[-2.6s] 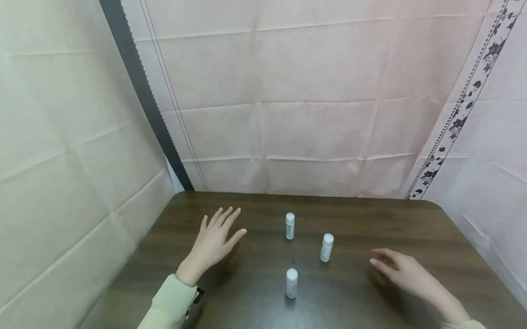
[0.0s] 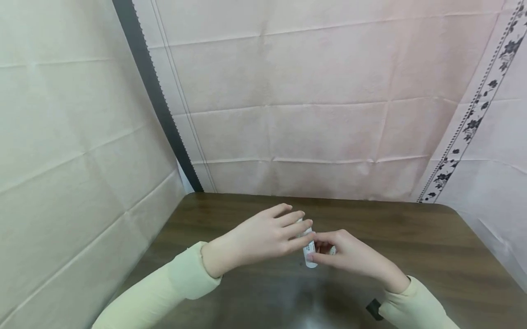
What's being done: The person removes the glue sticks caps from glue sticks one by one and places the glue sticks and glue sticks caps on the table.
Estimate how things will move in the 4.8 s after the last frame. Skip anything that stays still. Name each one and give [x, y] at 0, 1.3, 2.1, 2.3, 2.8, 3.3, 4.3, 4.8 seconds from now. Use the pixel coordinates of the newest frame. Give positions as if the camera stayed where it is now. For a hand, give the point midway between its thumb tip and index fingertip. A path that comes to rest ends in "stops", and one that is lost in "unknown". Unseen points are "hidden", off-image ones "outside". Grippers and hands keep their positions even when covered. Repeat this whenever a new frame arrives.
white glue stick: [310, 253] [307, 262] [303, 260] stops
clear plastic cap: hidden hidden hidden hidden hidden hidden [203, 198] [185, 213]
left hand: [302, 231] [299, 235] [295, 232] [296, 229] [293, 217] [289, 221] [210, 198] [189, 213]
right hand: [306, 256] [304, 266] stops

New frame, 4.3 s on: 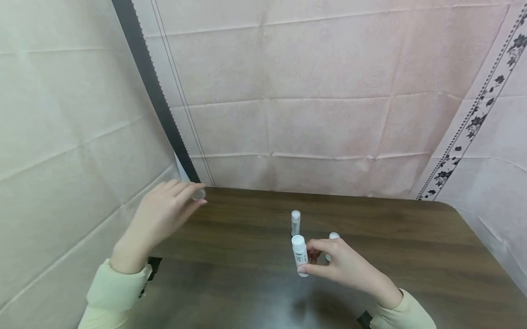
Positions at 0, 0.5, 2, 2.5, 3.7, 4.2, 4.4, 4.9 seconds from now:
white glue stick: [301, 256] [298, 254] hidden [295, 254] [408, 241] [452, 249] [449, 262] [446, 285]
clear plastic cap: [198, 195] [180, 209] [195, 270] [196, 274] stops
left hand: [205, 194] [184, 209] [199, 274] [199, 278] stops

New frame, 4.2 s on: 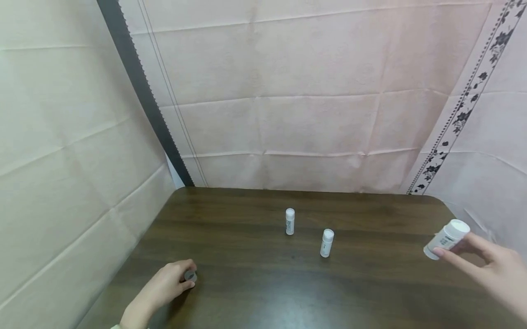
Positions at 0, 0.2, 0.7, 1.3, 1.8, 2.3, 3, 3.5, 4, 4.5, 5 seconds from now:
white glue stick: [445, 239] [442, 252] [439, 275] [440, 290] stops
right hand: [439, 252] [436, 262] [433, 280] [435, 291] [436, 292] [442, 285] [410, 250] [372, 222] [346, 229] [326, 238] [318, 250]

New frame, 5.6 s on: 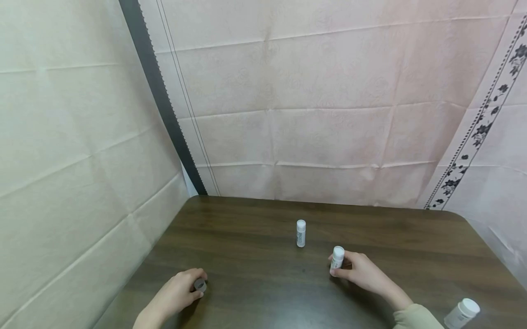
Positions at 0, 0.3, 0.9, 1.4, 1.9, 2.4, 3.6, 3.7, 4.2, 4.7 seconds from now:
white glue stick: [337, 260] [339, 253] [337, 247] [340, 251] [330, 251] [320, 250] [315, 281] [315, 282] [310, 284] [308, 278]
clear plastic cap: [338, 251] [342, 242] [342, 235] [343, 238] [333, 237] [322, 236] hidden hidden hidden hidden
left hand: [204, 290] [204, 290] [207, 278] [201, 234] [240, 205] [287, 191] [313, 248] [311, 249] [309, 261] [302, 270]
right hand: [327, 265] [329, 257] [327, 254] [330, 257] [319, 258] [311, 259] [310, 277] [310, 278] [310, 281] [302, 286]

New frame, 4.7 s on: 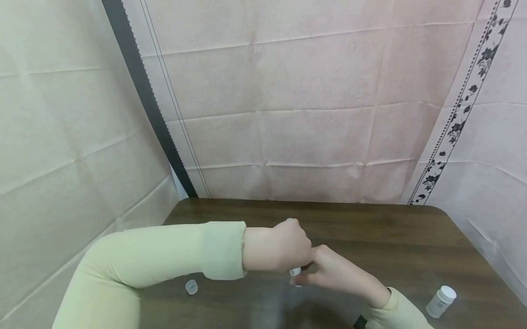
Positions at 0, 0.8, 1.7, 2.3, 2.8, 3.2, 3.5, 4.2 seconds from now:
clear plastic cap: hidden hidden hidden [295, 212] [260, 196] [228, 200] [207, 212] [196, 230]
left hand: [290, 265] [285, 260] [290, 262] [294, 219] [265, 203] [231, 206] [210, 215] [199, 231]

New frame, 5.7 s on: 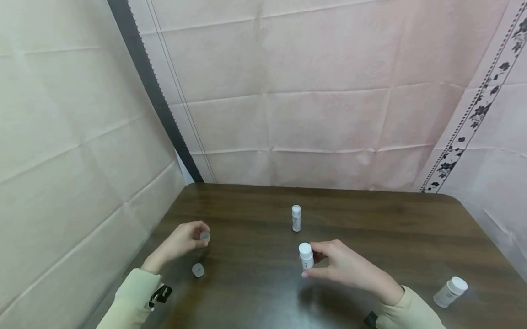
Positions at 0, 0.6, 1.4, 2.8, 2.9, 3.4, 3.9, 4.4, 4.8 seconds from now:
white glue stick: [306, 258] [307, 258] [352, 221] [400, 239] [399, 243] [398, 251] stops
clear plastic cap: [204, 237] [205, 248] stops
left hand: [206, 237] [207, 249] [208, 250] [208, 250] [207, 250] [208, 250] [207, 250] [207, 249] [208, 234]
right hand: [300, 270] [301, 271] [341, 228] [392, 237] [392, 241] [391, 249] [392, 250] [393, 240] [397, 219]

